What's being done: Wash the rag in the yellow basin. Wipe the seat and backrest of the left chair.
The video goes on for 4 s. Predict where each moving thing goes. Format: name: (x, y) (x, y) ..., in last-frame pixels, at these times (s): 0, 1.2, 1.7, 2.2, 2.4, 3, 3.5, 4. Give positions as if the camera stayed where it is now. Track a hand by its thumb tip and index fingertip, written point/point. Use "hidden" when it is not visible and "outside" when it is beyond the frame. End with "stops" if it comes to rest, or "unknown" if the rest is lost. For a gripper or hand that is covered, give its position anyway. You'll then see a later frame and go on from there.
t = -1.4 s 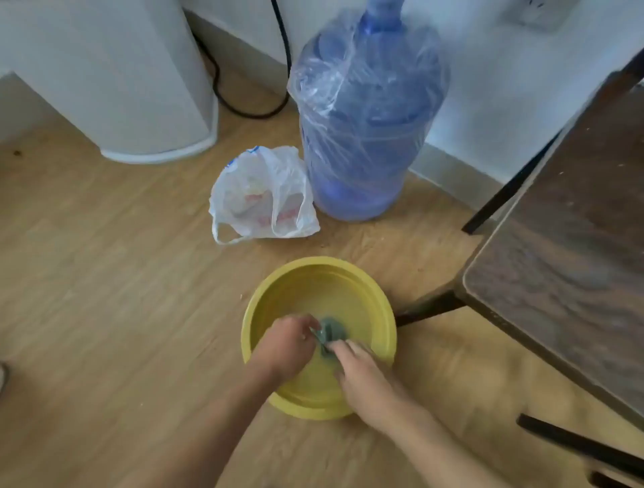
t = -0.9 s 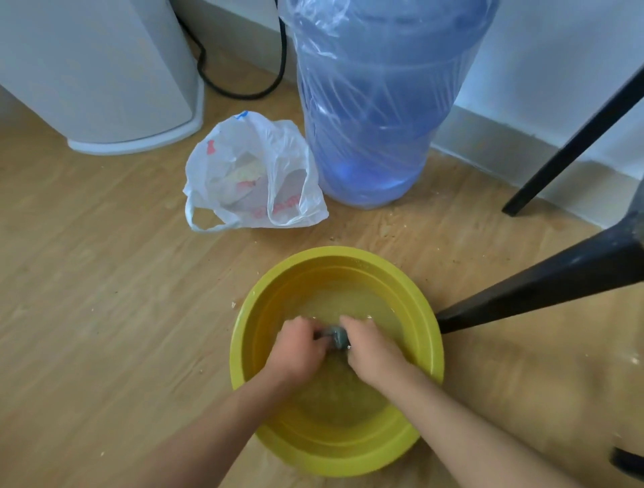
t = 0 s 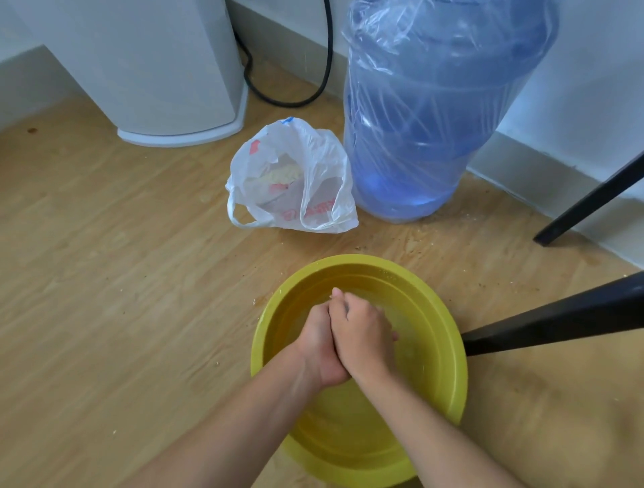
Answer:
green rag: hidden hidden (369, 246) hidden hidden outside outside hidden
left hand: (353, 298)/(375, 307) (350, 277)/(385, 286) unknown
right hand: (339, 287)/(339, 317) (331, 258)/(334, 293) (367, 255)/(370, 231) unknown

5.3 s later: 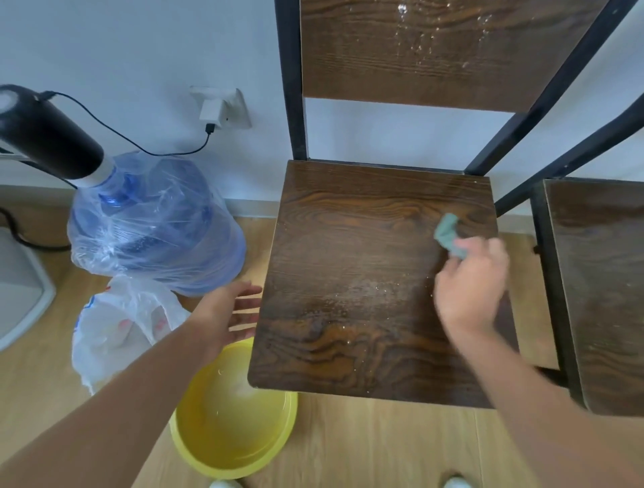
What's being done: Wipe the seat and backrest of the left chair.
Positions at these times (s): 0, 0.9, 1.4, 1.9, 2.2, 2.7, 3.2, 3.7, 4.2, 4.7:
green rag: (450, 235) (519, 346) (240, 366) (535, 304) (460, 275) (247, 233) (300, 268) (269, 398) (499, 364) (468, 308)
left hand: (251, 284)/(262, 294) (249, 310)/(263, 315) (208, 328)/(226, 328) (250, 299)/(270, 303) (254, 283)/(265, 291) (251, 279)/(256, 280) (243, 303)/(250, 315) (203, 286)/(217, 307) (327, 302)/(309, 294) (341, 323)/(333, 271)
right hand: (461, 260)/(460, 248) (530, 368)/(534, 341) (270, 369)/(254, 386) (540, 326)/(557, 300) (460, 293)/(463, 270) (255, 248)/(237, 239) (313, 267)/(305, 247) (283, 412)/(274, 396) (524, 386)/(521, 357) (480, 367)/(468, 332)

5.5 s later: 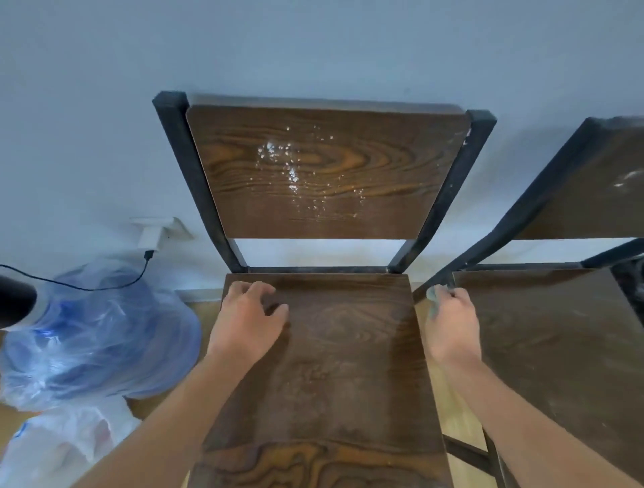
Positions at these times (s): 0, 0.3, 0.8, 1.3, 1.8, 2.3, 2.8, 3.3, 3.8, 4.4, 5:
green rag: (436, 297) (407, 204) (276, 169) (253, 220) (296, 223) (404, 249) (430, 171) (424, 209) (387, 224) (275, 194) (326, 292)
left hand: (285, 304)/(274, 287) (136, 157)/(165, 167) (177, 97)/(191, 109) (175, 96)/(191, 111) (176, 99)/(188, 112) (176, 105)/(189, 109) (175, 102)/(190, 108) (176, 103)/(190, 110) (179, 101)/(192, 107) (177, 105)/(189, 110) (179, 106)/(186, 119)
right hand: (437, 309)/(436, 285) (404, 204)/(422, 173) (278, 191)/(261, 177) (255, 226)/(246, 231) (308, 231)/(298, 226) (411, 254)/(406, 240) (442, 171)/(443, 168) (439, 200)/(442, 204) (399, 222)/(405, 218) (303, 193)/(303, 201) (340, 292)/(341, 282)

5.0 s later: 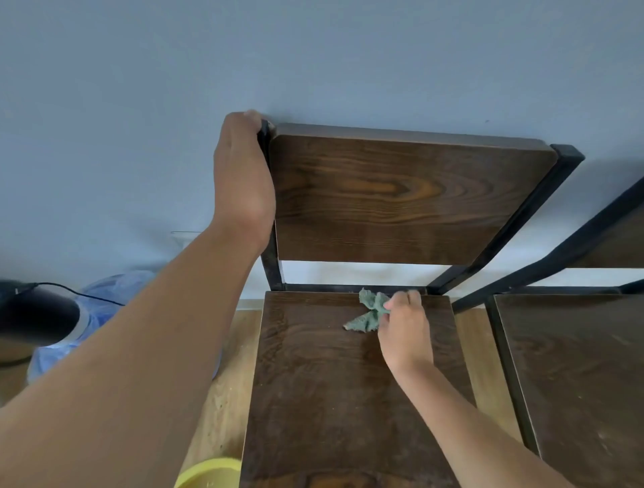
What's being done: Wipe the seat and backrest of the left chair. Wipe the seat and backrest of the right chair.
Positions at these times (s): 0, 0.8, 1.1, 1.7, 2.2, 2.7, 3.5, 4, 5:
green rag: (370, 311) (435, 347) (214, 452) (418, 323) (501, 377) (623, 358) outside (532, 446) (588, 473)
left hand: (256, 125)/(261, 138) (238, 367)/(245, 356) (202, 439)/(213, 452) (232, 420)/(242, 430) (365, 348)/(374, 361) (566, 322)/(572, 329) (523, 374)/(502, 358) (500, 365)/(489, 358) (543, 424)/(523, 404)
right hand: (385, 312)/(385, 301) (443, 364)/(449, 355) (226, 479)/(225, 475) (432, 334)/(433, 311) (518, 362)/(503, 349) (605, 356)/(618, 347) outside (558, 483)/(529, 455) outside/(577, 482)

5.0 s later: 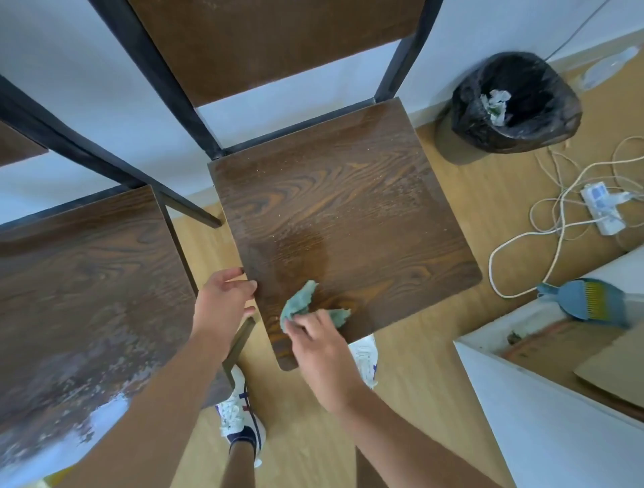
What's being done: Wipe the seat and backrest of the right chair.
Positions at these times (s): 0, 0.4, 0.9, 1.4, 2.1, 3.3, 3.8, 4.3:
green rag: (306, 307) (409, 261) (311, 296) (436, 232) (286, 304) (440, 161) (220, 181) (386, 116)
left hand: (253, 284)/(246, 270) (257, 329)/(256, 311) (245, 311)/(246, 303) (237, 293)/(245, 291) (231, 272)/(248, 277) (218, 249)/(234, 247) (188, 224)/(221, 225) (183, 200)/(221, 205)
right hand: (303, 337)/(290, 320) (426, 289)/(416, 273) (311, 328)/(296, 310) (429, 252)/(428, 237) (292, 331)/(283, 326) (462, 165)/(454, 160) (245, 210)/(226, 194) (389, 136)/(382, 125)

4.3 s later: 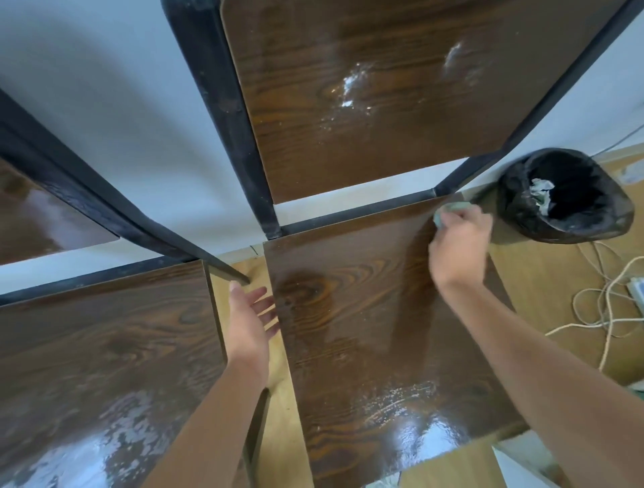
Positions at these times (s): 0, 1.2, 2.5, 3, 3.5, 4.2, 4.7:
green rag: (451, 213) (310, 366) (533, 368) (321, 422) (416, 400) outside (425, 191)
left hand: (234, 283)/(268, 286) (229, 313)/(244, 313) (280, 399)/(302, 401) (269, 396)/(291, 397) (264, 391)/(274, 394) (255, 312)/(253, 308) (191, 56)/(231, 60)
right hand: (454, 235)/(445, 221) (332, 378)/(311, 363) (552, 387)/(542, 370) (324, 474)/(307, 464) (413, 426)/(402, 424) outside (421, 196)/(444, 173)

